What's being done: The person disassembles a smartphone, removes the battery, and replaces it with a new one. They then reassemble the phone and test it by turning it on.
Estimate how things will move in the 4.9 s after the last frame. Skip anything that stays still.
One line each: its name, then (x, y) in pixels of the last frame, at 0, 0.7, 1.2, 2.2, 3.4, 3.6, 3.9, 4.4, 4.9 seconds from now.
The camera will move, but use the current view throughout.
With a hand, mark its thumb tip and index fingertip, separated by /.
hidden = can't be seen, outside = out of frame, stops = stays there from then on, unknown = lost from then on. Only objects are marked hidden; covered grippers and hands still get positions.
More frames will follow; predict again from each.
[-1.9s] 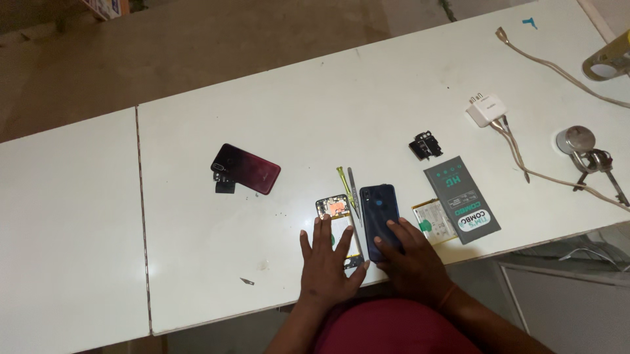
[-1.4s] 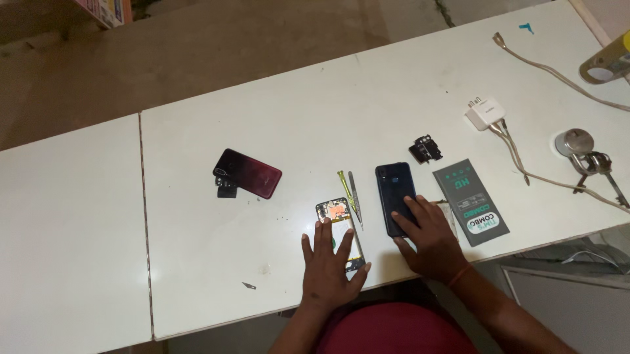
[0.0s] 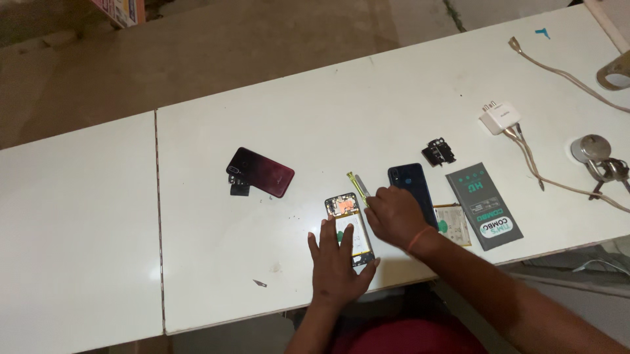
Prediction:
white battery with green sticker: (351, 234) (351, 234) (351, 234) (351, 234) (357, 241) (357, 244) (355, 242) (356, 234) (370, 230)
metal tweezers: (363, 188) (373, 194) (380, 200) stops
yellow-green screwdriver: (358, 190) (363, 184) (399, 201) (392, 195) stops
left hand: (376, 262)/(347, 224) (371, 265)/(348, 229) (375, 263)/(352, 227) (381, 262)/(343, 222) (375, 259)/(338, 222) (371, 259)/(335, 226) (352, 265)/(328, 238) (357, 270)/(336, 214) (371, 281)/(336, 213)
right hand: (366, 209)/(369, 206) (367, 191)/(374, 194) (407, 212)/(404, 200) (383, 208)/(378, 193) (376, 234)/(375, 229) (374, 234)/(371, 227) (356, 249)/(363, 243) (345, 251)/(356, 252) (343, 246)/(357, 249)

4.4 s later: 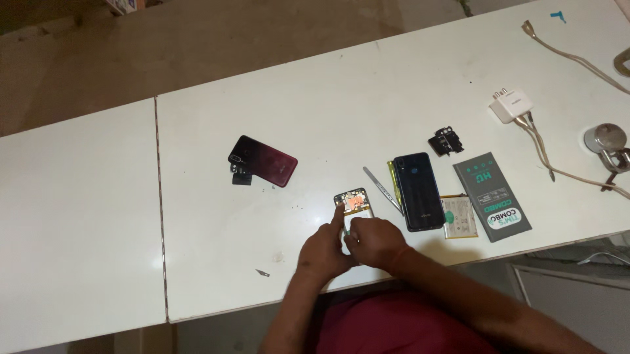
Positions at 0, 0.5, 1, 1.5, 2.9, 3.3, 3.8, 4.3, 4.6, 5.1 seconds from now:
opened phone chassis with circuit board: (357, 226) (358, 225) (362, 226) (349, 226) (341, 213) (341, 216) (344, 218) stops
white battery with green sticker: (357, 224) (371, 220) (385, 215) (399, 211) (377, 205) stops
left hand: (358, 260)/(338, 203) (371, 270)/(337, 202) (369, 272)/(338, 203) (357, 272)/(324, 207) (353, 253)/(314, 203) (349, 239)/(315, 209) (346, 245)/(318, 207) (344, 237)/(318, 206) (342, 234)/(319, 207) (339, 231)/(320, 205)
right hand: (346, 241)/(356, 242) (344, 235)/(358, 239) (375, 226)/(390, 229) (394, 221)/(398, 205) (366, 218)/(364, 205) (357, 218)/(360, 207) (359, 225)/(367, 226) (360, 224)/(368, 227) stops

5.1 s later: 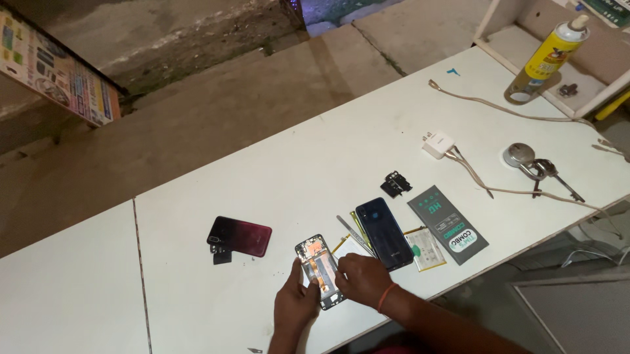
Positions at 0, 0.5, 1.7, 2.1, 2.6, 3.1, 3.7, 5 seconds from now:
opened phone chassis with circuit board: (321, 271) (323, 270) (323, 274) (323, 274) (321, 273) (321, 264) (318, 270) (277, 275)
white battery with green sticker: (351, 251) (351, 251) (351, 251) (351, 251) (351, 251) (351, 251) (351, 251) (306, 258)
left hand: (316, 282)/(295, 261) (312, 280)/(297, 258) (314, 284)/(295, 257) (313, 284)/(296, 257) (312, 285)/(295, 262) (309, 268)/(306, 271) (312, 278)/(307, 280) (308, 294)/(301, 272)
right hand: (337, 273)/(345, 274) (334, 265)/(344, 267) (329, 261)/(325, 252) (328, 260)/(322, 252) (328, 279)/(349, 278) (333, 267)/(343, 273) (330, 272)/(340, 276) (320, 300)/(306, 277)

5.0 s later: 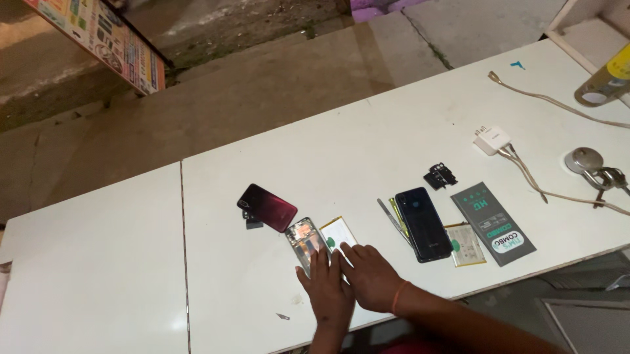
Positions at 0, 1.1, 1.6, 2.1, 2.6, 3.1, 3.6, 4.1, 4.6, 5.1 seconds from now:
dark blue phone back cover: (423, 224) (423, 224) (423, 224) (423, 224) (423, 224) (423, 224) (423, 224) (418, 224) (378, 232) (405, 217)
metal tweezers: (394, 220) (394, 220) (388, 223) (364, 237) stops
yellow-green screwdriver: (400, 218) (400, 218) (400, 218) (400, 218) (387, 219) (407, 210) (443, 201) (449, 205) stops
left hand: (339, 274)/(335, 251) (348, 276)/(348, 252) (348, 274)/(348, 250) (349, 272)/(348, 254) (349, 273)/(347, 255) (349, 273)/(347, 256) (349, 271)/(346, 255) (350, 271)/(347, 255) stops
right hand: (351, 281)/(339, 257) (390, 238)/(398, 231) (384, 241)/(393, 235) (391, 238)/(393, 221) (391, 238)/(398, 230) (411, 227)/(419, 233) (422, 235)/(442, 205) (403, 252)/(416, 212) (375, 262)/(377, 221) (402, 240)/(410, 212)

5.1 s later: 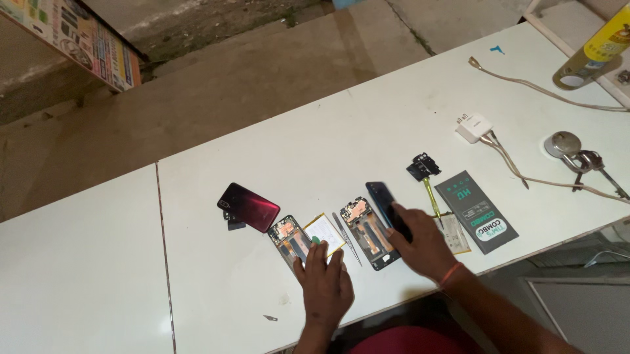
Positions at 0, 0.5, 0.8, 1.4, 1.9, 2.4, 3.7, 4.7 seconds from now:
dark blue phone back cover: (390, 212) (407, 209) (407, 202) stops
small phone motherboard: (357, 210) (357, 210) (357, 210) (361, 208) (378, 215) (377, 236) stops
left hand: (342, 268)/(338, 250) (342, 267)/(338, 251) (341, 267)/(338, 251) (341, 265)/(337, 249) (342, 266)/(337, 249) (356, 252)/(364, 248) (358, 243)/(369, 249) (357, 247)/(371, 246)
right hand: (389, 234)/(396, 205) (398, 230)/(403, 202) (374, 215)/(368, 197) (372, 214)/(374, 209) (394, 226)/(395, 228) (393, 246)/(401, 250) (396, 235)/(390, 226) (401, 247)/(390, 214)

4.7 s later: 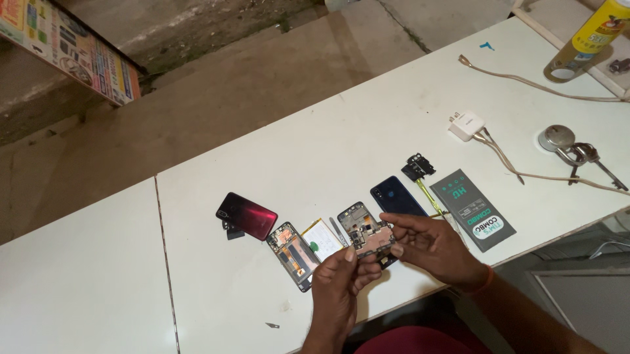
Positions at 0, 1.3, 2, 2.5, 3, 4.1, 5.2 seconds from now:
dark blue phone back cover: (401, 206) (401, 206) (401, 206) (401, 206) (407, 203) (406, 192) (406, 192)
small phone motherboard: (372, 239) (347, 248) (352, 252) (364, 259) (344, 249) (350, 212) (349, 217)
worn white battery with green sticker: hidden (441, 228) (444, 252) (416, 268) (422, 252) stops
left hand: (350, 252)/(364, 250) (342, 255)/(339, 249) (349, 254)/(347, 252) (362, 256)/(362, 256) (346, 250)/(344, 248) (378, 274)/(371, 261) (377, 272)/(371, 260)
right hand: (393, 250)/(381, 217) (430, 242)/(455, 212) (444, 216)/(427, 225) (392, 252)/(393, 227) (424, 246)/(420, 220) (356, 204)/(349, 207) (358, 205)/(350, 205)

